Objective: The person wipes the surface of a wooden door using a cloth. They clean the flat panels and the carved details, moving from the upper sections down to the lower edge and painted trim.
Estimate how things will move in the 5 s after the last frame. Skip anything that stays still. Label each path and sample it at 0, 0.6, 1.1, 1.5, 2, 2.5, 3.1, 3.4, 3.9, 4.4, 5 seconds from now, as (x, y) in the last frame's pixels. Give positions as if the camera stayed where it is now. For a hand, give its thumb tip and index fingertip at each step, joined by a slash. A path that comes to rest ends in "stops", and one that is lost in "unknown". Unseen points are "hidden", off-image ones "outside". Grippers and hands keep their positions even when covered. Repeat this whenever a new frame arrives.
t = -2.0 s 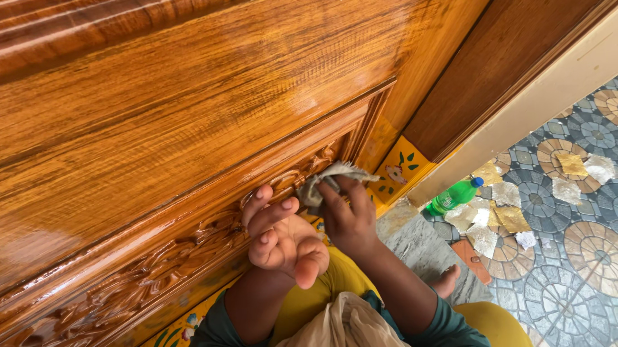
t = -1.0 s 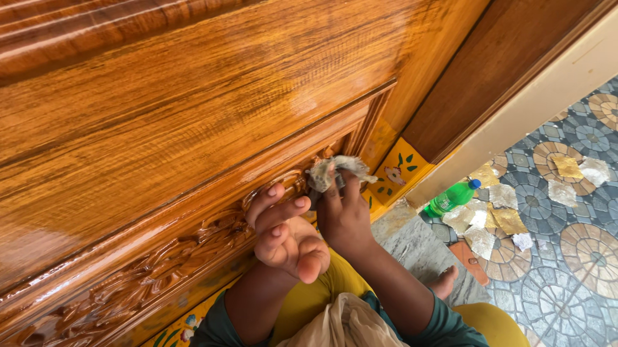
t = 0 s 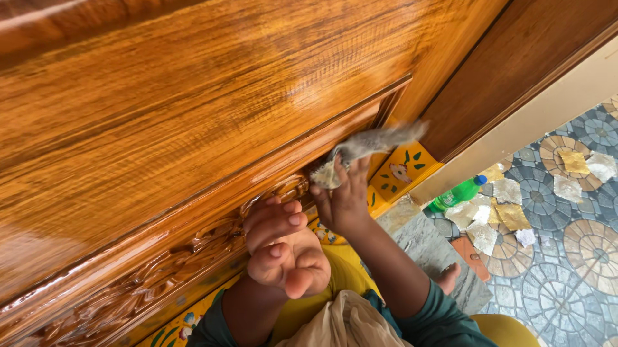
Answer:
grey patterned cloth: (359, 147) (340, 194) (354, 171) (378, 140) (345, 187) (322, 210) (392, 105) (375, 137) (349, 179) (332, 194) (354, 157)
left hand: (293, 297)/(279, 245) (291, 293)/(269, 251) (290, 296)/(259, 258) (297, 258)/(277, 239) (297, 221)/(293, 200) (307, 222)/(300, 204) (318, 220)/(312, 206) (319, 218)/(311, 205) (318, 217)/(307, 203) (316, 219)/(301, 202) (314, 219)/(298, 203)
right hand: (314, 184)/(338, 156) (335, 234)/(337, 210) (348, 205)/(348, 188) (328, 169)/(349, 145) (342, 201)/(342, 191) (316, 227)/(314, 216) (386, 142)/(401, 122) (371, 148)/(378, 133) (350, 190)/(354, 179) (318, 212)/(322, 203) (347, 180)/(338, 163)

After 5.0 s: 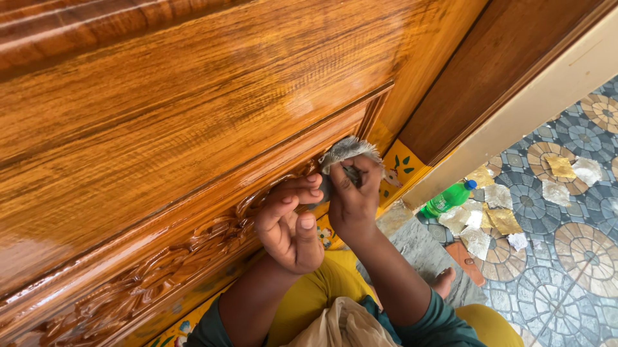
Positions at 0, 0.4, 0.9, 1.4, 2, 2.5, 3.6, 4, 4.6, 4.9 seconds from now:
grey patterned cloth: (346, 156) (346, 167) (338, 180) (333, 192) (313, 101) (327, 115) (369, 137) (346, 177) outside (505, 0)
left hand: (308, 213)/(293, 197) (307, 211)/(290, 196) (308, 213)/(291, 198) (308, 214)/(290, 198) (297, 245)/(286, 221) (299, 249)/(289, 218) (326, 204)/(319, 196) (323, 204)/(316, 197) (335, 204)/(339, 189) (365, 203)/(364, 161)
right hand: (340, 179)/(331, 162) (339, 192)/(330, 171) (327, 199)/(325, 182) (331, 211)/(329, 196) (287, 159)/(274, 152) (316, 147)/(306, 149) (342, 160)/(366, 136) (334, 190)/(353, 177) outside (449, 23)/outside

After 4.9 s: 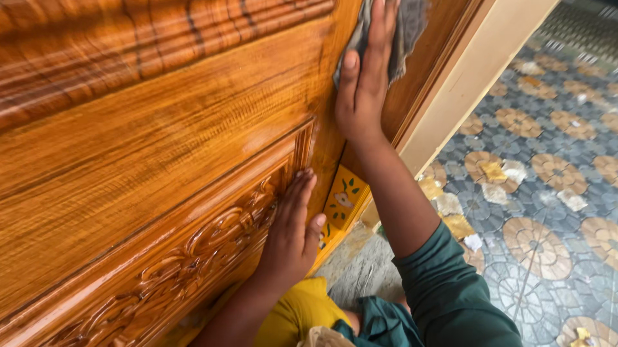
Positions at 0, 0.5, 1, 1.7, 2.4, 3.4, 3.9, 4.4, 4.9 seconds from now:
grey patterned cloth: (386, 37) (346, 141) (316, 217) (340, 214) (359, 212) (353, 225) (328, 255) (414, 117) (517, 15)
left hand: (320, 213)/(312, 177) (297, 203)/(301, 180) (299, 199)/(303, 179) (321, 211)/(319, 187) (319, 215)/(318, 203) (303, 213)/(308, 204) (327, 232)/(333, 219) (320, 218)/(323, 198) (331, 226)/(333, 205)
right hand: (352, 57)/(378, 14) (321, 166)/(337, 141) (305, 242)/(311, 223) (357, 222)/(350, 207) (406, 214)/(376, 190) (387, 226)/(393, 209) (333, 248)/(333, 244) (370, 154)/(408, 112) outside

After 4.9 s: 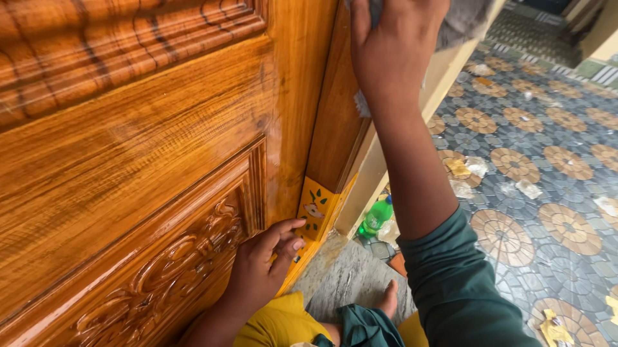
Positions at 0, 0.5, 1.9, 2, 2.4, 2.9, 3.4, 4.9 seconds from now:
grey patterned cloth: (446, 21) (360, 98) (319, 256) (310, 244) (317, 146) (119, 96) (314, 59) (108, 261)
left hand: (300, 244)/(300, 222) (295, 236)/(290, 209) (287, 235)/(288, 216) (288, 236)/(287, 217) (292, 240)/(290, 213) (282, 237)/(294, 217) (285, 237)/(284, 210) (239, 319)/(265, 229)
right hand: outside (309, 111)/(338, 80) (307, 270)/(306, 251) (314, 253)/(311, 233) (301, 191)/(309, 151) (129, 178)/(44, 131) (275, 73)/(309, 34) (102, 341)/outside

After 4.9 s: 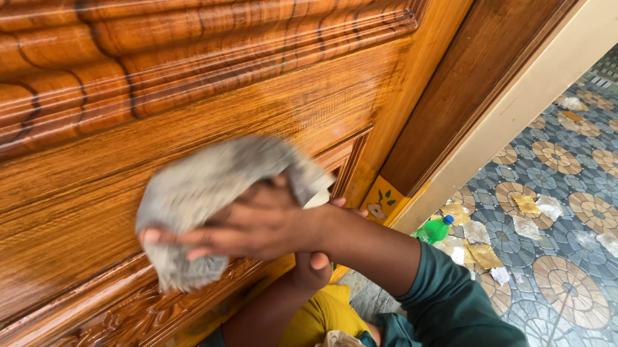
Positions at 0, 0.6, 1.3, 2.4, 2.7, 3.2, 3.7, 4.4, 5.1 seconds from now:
grey patterned cloth: (222, 188) (349, 156) (331, 206) (339, 200) (328, 217) (331, 209) (325, 212) (308, 141) (364, 198)
left hand: (314, 265)/(340, 200) (342, 246)/(333, 213) (310, 268)/(289, 229) (311, 274)/(294, 230) (311, 272)/(293, 228) (303, 286)/(276, 240) (316, 267)/(309, 224) (316, 249)/(313, 249) (369, 221)/(361, 198)
right hand: (205, 250)/(173, 244) (303, 196)/(324, 157) (302, 237)/(324, 201) (301, 235)/(319, 201) (295, 257)/(300, 226) (301, 238)/(310, 204) (306, 252)/(306, 230) (281, 199)/(277, 162) (343, 236)/(342, 201)

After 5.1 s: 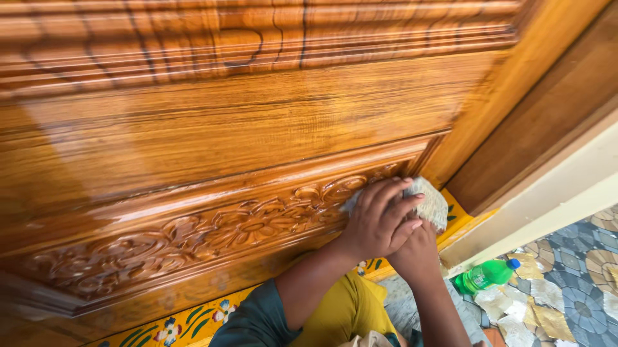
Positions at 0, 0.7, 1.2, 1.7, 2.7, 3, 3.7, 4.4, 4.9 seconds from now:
grey patterned cloth: (420, 202) (428, 255) (426, 268) (392, 228) (330, 236) (369, 228) (386, 223) (322, 250) (387, 222)
left hand: (418, 222)/(418, 197) (385, 238)/(387, 227) (356, 234)/(359, 228) (341, 245)/(350, 240) (333, 252)/(342, 235) (365, 256)/(367, 229) (397, 248)/(397, 227) (305, 273)/(313, 253) (375, 258)/(375, 229)
right hand: (386, 229)/(397, 197) (415, 276)/(430, 246) (411, 294)/(428, 268) (390, 260)/(398, 232) (383, 238)/(376, 223) (407, 234)/(402, 220) (403, 230)/(402, 222) (329, 275)/(318, 259) (386, 240)/(382, 238)

